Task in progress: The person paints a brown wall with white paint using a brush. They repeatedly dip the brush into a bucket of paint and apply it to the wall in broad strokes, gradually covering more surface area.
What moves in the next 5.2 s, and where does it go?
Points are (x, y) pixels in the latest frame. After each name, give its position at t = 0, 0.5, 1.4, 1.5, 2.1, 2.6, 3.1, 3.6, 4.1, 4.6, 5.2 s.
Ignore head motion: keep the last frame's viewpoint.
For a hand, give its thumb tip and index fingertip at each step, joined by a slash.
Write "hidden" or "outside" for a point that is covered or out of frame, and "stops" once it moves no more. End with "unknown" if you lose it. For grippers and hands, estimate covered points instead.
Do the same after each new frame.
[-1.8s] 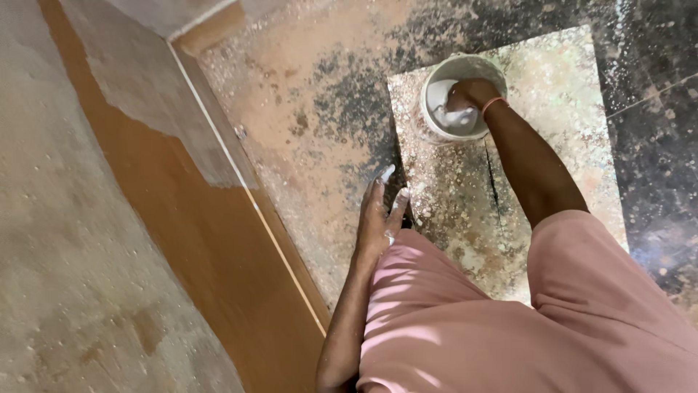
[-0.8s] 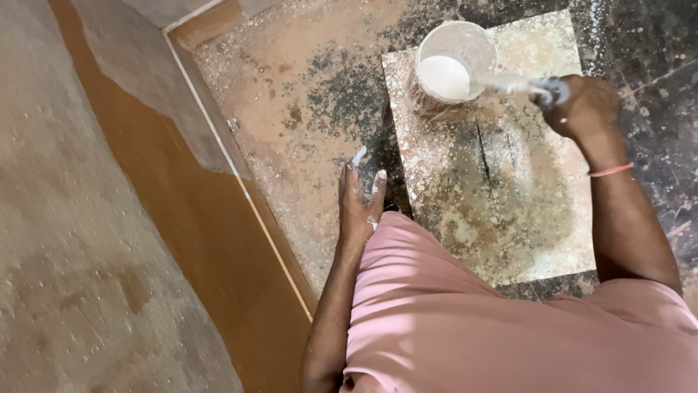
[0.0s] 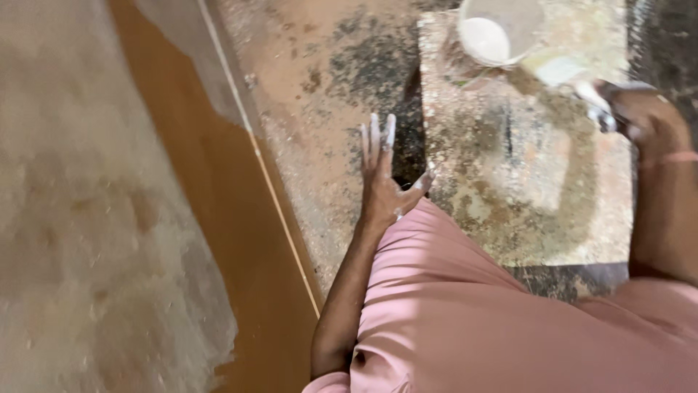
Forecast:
wide paintbrush with pale bristles: (574, 79) (463, 90) (204, 189) (196, 186) (181, 260) (164, 196) (200, 224) (211, 244) (188, 160) (201, 196) (206, 145)
left hand: (431, 173)/(389, 119) (364, 175)/(320, 148) (285, 205)/(261, 199) (283, 199)/(265, 195) (239, 294)/(227, 317) (211, 308)/(198, 325) (210, 316)/(195, 338) (207, 301)/(190, 320) stops
right hand: (589, 88)/(586, 94) (464, 119)/(460, 103) (223, 199)/(223, 199) (207, 195)/(207, 196) (198, 261)/(201, 262) (183, 208)/(178, 207) (233, 234)/(216, 234) (227, 243)/(229, 247) (201, 161)/(205, 166) (213, 202)/(215, 205) (223, 154)/(220, 157)

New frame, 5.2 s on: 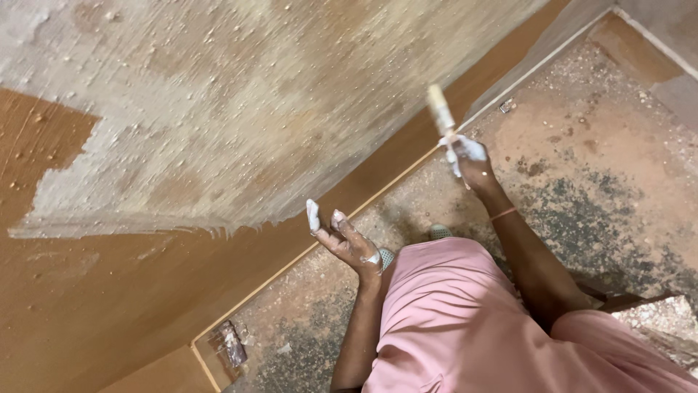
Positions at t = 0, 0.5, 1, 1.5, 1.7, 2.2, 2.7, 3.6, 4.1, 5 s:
wide paintbrush with pale bristles: (447, 128) (370, 180) (431, 114) (450, 96) (432, 93) (369, 127) (371, 116) (329, 144) (464, 36) (427, 33)
left hand: (337, 214)/(311, 204) (337, 213)/(314, 202) (338, 215)/(317, 204) (333, 217)/(311, 205) (333, 217)/(311, 205) (328, 220)/(308, 211) (331, 220)/(310, 211) (327, 222)/(306, 213) (325, 224)/(302, 214) (317, 224)/(295, 216)
right hand: (446, 146)/(439, 142) (385, 187)/(381, 186) (430, 126)/(424, 129) (448, 118)/(437, 113) (431, 120)/(422, 116) (388, 136)/(373, 149) (374, 145)/(368, 140) (354, 158)/(350, 156) (469, 57)/(464, 69) (440, 49)/(437, 70)

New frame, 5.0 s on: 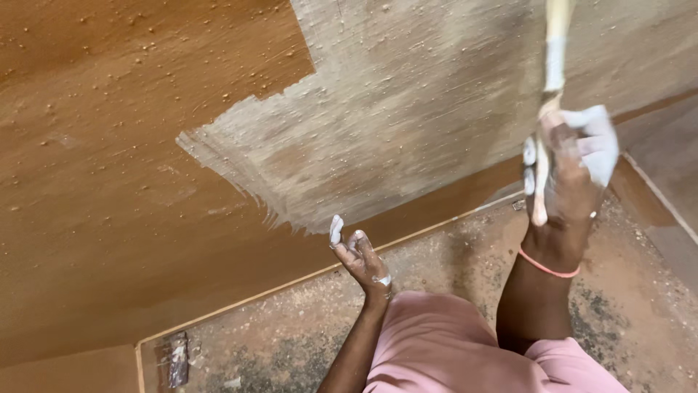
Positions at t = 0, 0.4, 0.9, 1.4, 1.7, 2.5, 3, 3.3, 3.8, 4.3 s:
wide paintbrush with pale bristles: (552, 93) (366, 162) (357, 143) (267, 160) (205, 209) (258, 162) (244, 199) (398, 131) (379, 167) (368, 195)
left hand: (359, 234)/(340, 220) (357, 236)/(338, 221) (339, 242)/(320, 228) (308, 254)/(289, 239) (305, 256)/(285, 243) (310, 256)/(294, 243) (338, 255)/(322, 241) (346, 254)/(329, 239) (377, 249)/(364, 232) (390, 249)/(378, 233)
right hand: (559, 106)/(547, 122) (385, 178)/(381, 182) (399, 156)/(363, 153) (287, 181)/(262, 185) (237, 206)/(208, 220) (292, 177)/(272, 186) (255, 228)/(268, 219) (411, 166)/(392, 166) (394, 187)/(393, 190) (381, 213)/(384, 205)

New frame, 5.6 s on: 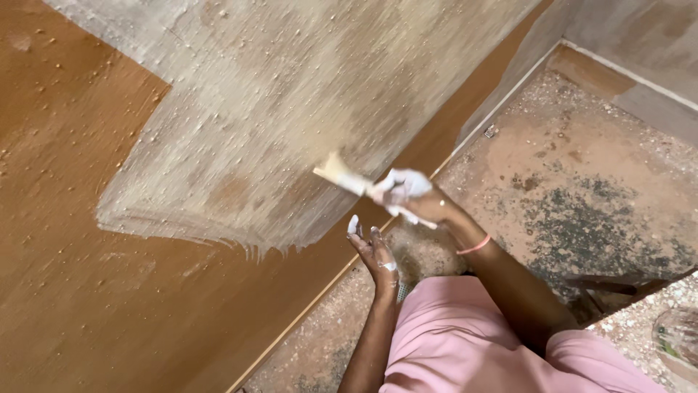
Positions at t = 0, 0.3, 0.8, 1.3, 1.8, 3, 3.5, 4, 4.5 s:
wide paintbrush with pale bristles: (363, 188) (424, 110) (352, 199) (415, 125) (398, 144) (647, 285) outside (695, 372) (691, 380)
left hand: (375, 228)/(354, 217) (375, 229)/(354, 216) (367, 231)/(341, 224) (375, 232)/(351, 222) (381, 226)/(358, 216) (477, 205)/(467, 185) (635, 279)/(627, 250) (611, 329)/(638, 296) (598, 338)/(656, 306)
right hand: (382, 190)/(378, 187) (437, 122)/(432, 125) (359, 205)/(360, 204) (420, 141)/(419, 135) (410, 156)/(408, 154) (635, 305)/(643, 298) outside (629, 358)/(635, 362) outside

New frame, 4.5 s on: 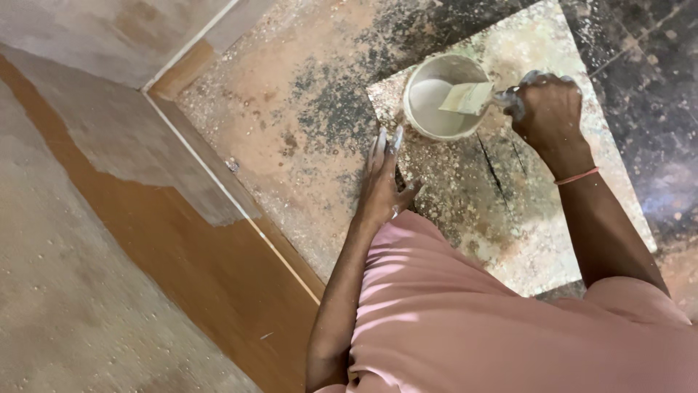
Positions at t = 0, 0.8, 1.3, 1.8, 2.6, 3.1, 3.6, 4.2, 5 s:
wide paintbrush with pale bristles: (486, 98) (487, 90) (529, 86) (338, 118) (232, 313) (259, 324) (291, 371) outside outside
left hand: (420, 187)/(396, 130) (403, 168)/(356, 123) (388, 163)/(333, 133) (378, 185)/(369, 181) (301, 306)/(313, 292) (305, 358)/(309, 347) outside outside outside
right hand: (508, 106)/(522, 106) (504, 96)/(504, 105) (541, 96)/(550, 112) (352, 155)/(353, 140) (274, 302)/(249, 317) (295, 306)/(273, 318) (318, 357)/(309, 365) outside outside

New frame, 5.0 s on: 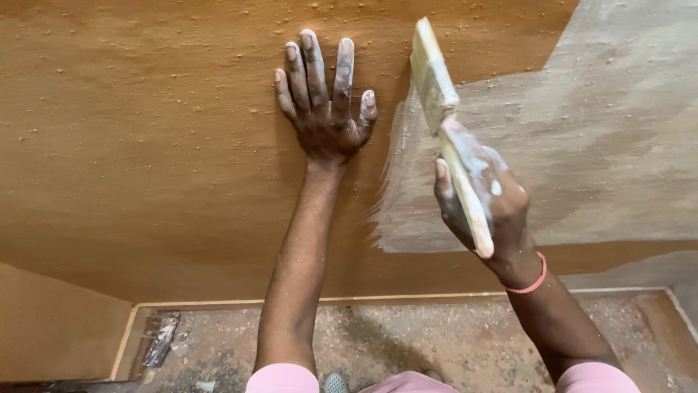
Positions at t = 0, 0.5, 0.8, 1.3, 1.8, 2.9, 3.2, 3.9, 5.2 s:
wide paintbrush with pale bristles: (445, 122) (426, 199) (436, 185) (502, 74) (686, 110) (461, 169) (651, 129) (518, 119) (548, 115)
left hand: (366, 89)/(345, 43) (366, 91)/(343, 45) (367, 93)/(342, 49) (367, 93)/(343, 47) (367, 95)/(342, 49) (377, 98)/(361, 54) stops
right hand: (448, 167)/(459, 153) (440, 241)/(441, 225) (441, 220)/(437, 195) (514, 103)/(514, 103) (691, 138)/(686, 110) (471, 204)/(464, 187) (586, 181)/(583, 164) (527, 147)/(533, 132) (534, 142)/(538, 130)

